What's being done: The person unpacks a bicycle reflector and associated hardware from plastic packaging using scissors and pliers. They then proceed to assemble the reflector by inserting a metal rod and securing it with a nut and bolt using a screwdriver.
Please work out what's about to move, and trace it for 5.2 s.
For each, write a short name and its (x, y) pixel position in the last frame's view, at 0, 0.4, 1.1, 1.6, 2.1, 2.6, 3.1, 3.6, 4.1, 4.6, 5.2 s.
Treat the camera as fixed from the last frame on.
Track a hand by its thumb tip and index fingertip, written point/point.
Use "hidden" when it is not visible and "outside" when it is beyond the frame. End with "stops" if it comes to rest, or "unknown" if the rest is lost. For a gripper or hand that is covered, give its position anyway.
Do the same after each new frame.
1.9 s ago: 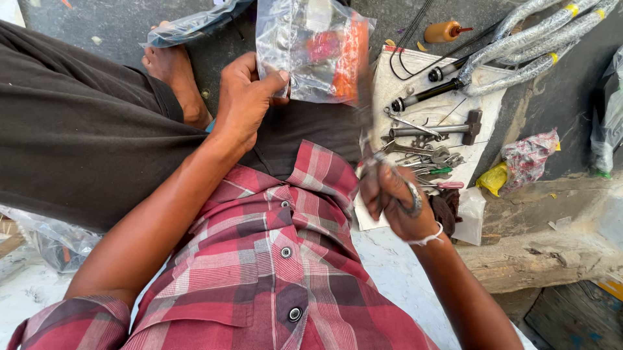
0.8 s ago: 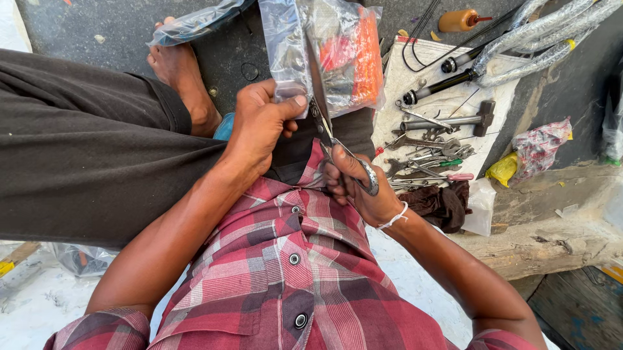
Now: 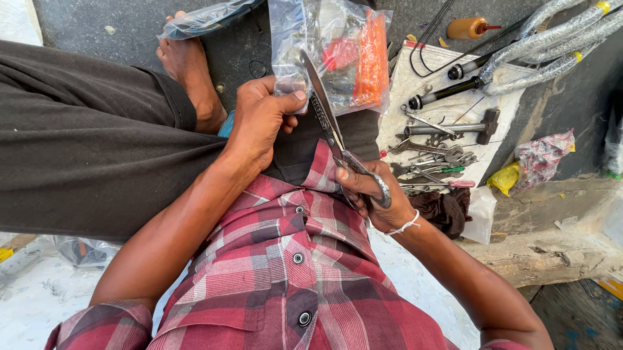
large metal scissors: (337, 144) (334, 141) (325, 147) (330, 210) (353, 215) (402, 169) (405, 161) stops
clear plastic bag of orange reflectors: (331, 56) (327, 54) (308, 66) (277, 102) (327, 132) (276, 92) (286, 85) (285, 42) (316, 78) (348, 107) (350, 103)
left hand: (303, 95)/(303, 97) (299, 98)/(301, 100) (293, 95)/(302, 87) (271, 141)/(296, 108) (330, 197)/(331, 190) (307, 101)/(313, 103) (279, 30)/(255, 23) (266, 40)/(258, 32) (278, 90)/(288, 71) (346, 138)/(329, 131) (336, 142)/(331, 129)
right hand: (342, 172)/(350, 191) (334, 163)/(351, 183) (344, 171)/(350, 191) (355, 267)/(355, 249) (378, 256)/(365, 250) (403, 161)/(396, 168) (415, 122)/(439, 113) (336, 84)/(354, 59) (352, 122)/(358, 92) (353, 149)/(379, 115) (347, 146)/(367, 119)

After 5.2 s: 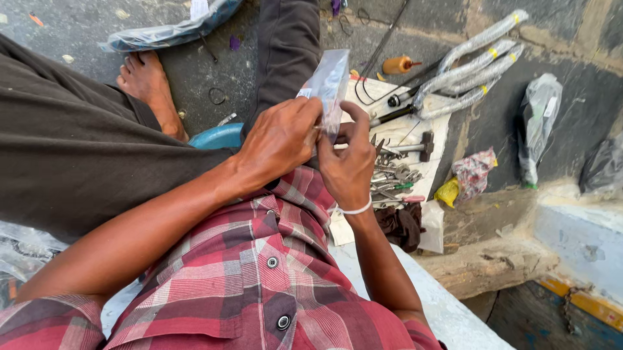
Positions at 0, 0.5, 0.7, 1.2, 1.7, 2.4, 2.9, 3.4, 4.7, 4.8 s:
clear plastic bag of orange reflectors: (327, 92) (330, 90) (328, 82) (327, 83) (326, 90) (336, 93) (332, 92) (333, 98) (325, 103) (323, 106)
black and metal reflector bracket: hidden hidden (315, 122) (314, 120) (313, 126) (328, 128) (349, 139) hidden hidden hidden
left hand: (316, 127)/(312, 114) (309, 125)/(303, 110) (308, 128)/(307, 108) (304, 127)/(304, 114) (303, 133)/(304, 115) (298, 127)/(316, 92) (289, 109)/(310, 86) (297, 125)/(307, 97) (306, 124)/(294, 106) (287, 95)/(278, 77)
right hand: (326, 132)/(342, 106) (331, 138)/(328, 128) (319, 137)/(325, 112) (311, 134)/(322, 114) (312, 142)/(325, 114) (322, 140)/(339, 120) (350, 135)/(360, 136) (330, 137)/(329, 122) (339, 128)/(352, 108) (336, 124)/(350, 105)

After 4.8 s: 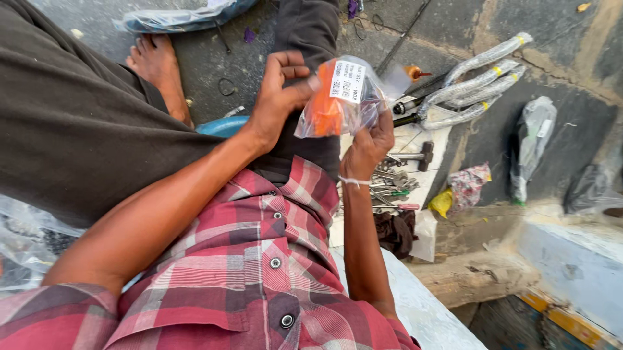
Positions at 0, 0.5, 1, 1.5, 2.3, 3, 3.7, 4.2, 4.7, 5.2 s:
clear plastic bag of orange reflectors: (347, 97) (329, 92) (316, 104) (309, 104) (313, 108) (320, 108) (320, 107) (316, 117) (322, 109) (321, 105)
small clear hardware pouch: hidden hidden hidden hidden hidden hidden hidden (337, 112) (364, 129) (368, 129)
black plastic mounting clamp: hidden (343, 98) (335, 119) (339, 136) (349, 121) (368, 109) hidden hidden hidden hidden
left hand: (315, 83)/(305, 65) (305, 76)/(317, 47) (309, 111)/(308, 100) (303, 102)/(309, 80) (301, 81)/(304, 85) (298, 83)/(304, 94) (307, 83)/(323, 78) (315, 98)/(331, 90) (305, 89)/(323, 82) (304, 82)/(319, 77)
right hand: (355, 117)/(371, 98) (343, 132)/(360, 109) (340, 137)/(343, 107) (326, 135)/(338, 115) (354, 114)/(351, 115) (377, 131)/(364, 121) (341, 145)/(340, 129) (337, 141)/(340, 128) (376, 137)/(380, 135) (348, 133)/(358, 120)

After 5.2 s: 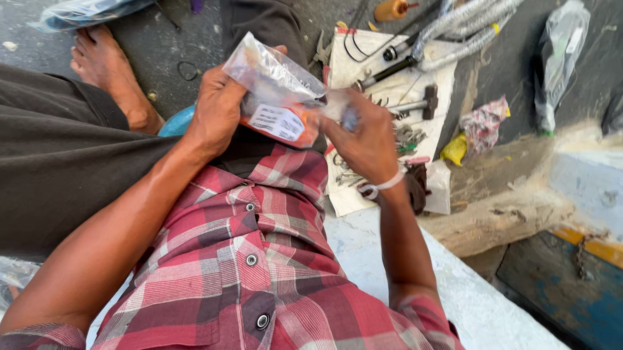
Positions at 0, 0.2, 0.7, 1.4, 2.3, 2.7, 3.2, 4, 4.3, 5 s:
clear plastic bag of orange reflectors: (278, 92) (340, 71) (327, 4) stops
small clear hardware pouch: (341, 109) (411, 89) (365, 32) (271, 49) (281, 66) (275, 54) (296, 67) (279, 117) (275, 131) (266, 127)
small metal bolt: hidden hidden hidden hidden hidden hidden hidden (272, 80) (273, 101) (276, 103)
left hand: (253, 68)/(274, 56) (229, 43)/(228, 9) (226, 40)/(234, 33) (259, 69)/(257, 69) (247, 67)/(259, 56) (229, 53)/(251, 52) (266, 84)/(271, 61) (254, 70)/(270, 73) (271, 110)/(269, 91) (275, 110)/(268, 103)
right hand: (317, 118)/(329, 100) (387, 72)/(382, 85) outside (278, 73)/(297, 31) (311, 74)/(310, 64) (317, 77)/(316, 55) (311, 55)/(314, 47) (286, 85)/(292, 87) (296, 99)/(297, 84) (280, 103)/(273, 51)

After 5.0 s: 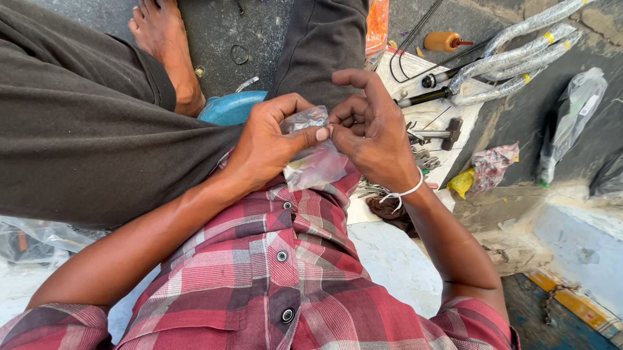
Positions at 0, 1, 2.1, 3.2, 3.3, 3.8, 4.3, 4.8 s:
small clear hardware pouch: (313, 149) (309, 140) (297, 136) (303, 145) stops
small metal bolt: (329, 128) (316, 119) (305, 114) (344, 132) (345, 130) (345, 130) (339, 132) (338, 132)
left hand: (327, 136)/(320, 126) (313, 125)/(314, 114) (300, 120)/(296, 110) (294, 106)/(305, 104) (293, 114)/(306, 102) (303, 117)/(303, 108) (301, 119)/(297, 107) (305, 121)/(303, 112)
right hand: (333, 130)/(340, 79) (319, 128)/(317, 111) (324, 97)/(304, 95) (319, 125)/(320, 125) (322, 123)/(322, 124) (317, 129)/(320, 125) stops

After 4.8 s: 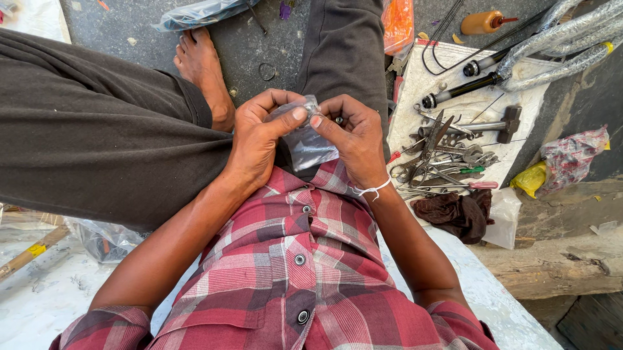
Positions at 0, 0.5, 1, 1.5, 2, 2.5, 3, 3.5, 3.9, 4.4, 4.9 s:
small clear hardware pouch: (307, 133) (305, 137) (300, 138) (311, 138) (352, 76) (396, 60) (379, 68) (363, 8) (358, 31) (383, 52) (376, 94)
small metal bolt: (339, 121) (328, 117) (318, 113) hidden hidden hidden hidden hidden hidden hidden hidden
left hand: (302, 113)/(301, 105) (306, 115)/(302, 107) (305, 118)/(304, 107) (302, 109)/(299, 99) (333, 56)/(331, 36) (377, 41)/(385, 24) (367, 47)/(369, 39) (350, 13)/(352, 16) (361, 37)/(368, 29) (360, 53)/(374, 49) (351, 87)/(374, 78)
right hand: (313, 120)/(317, 118) (333, 109)/(315, 101) (323, 81)/(304, 101) (407, 67)/(411, 57) (465, 41)/(471, 36) (419, 67)/(430, 52) (410, 41)/(416, 30) (332, 81)/(366, 44) (393, 76)/(410, 41) (398, 62)/(400, 47) (386, 105)/(396, 86)

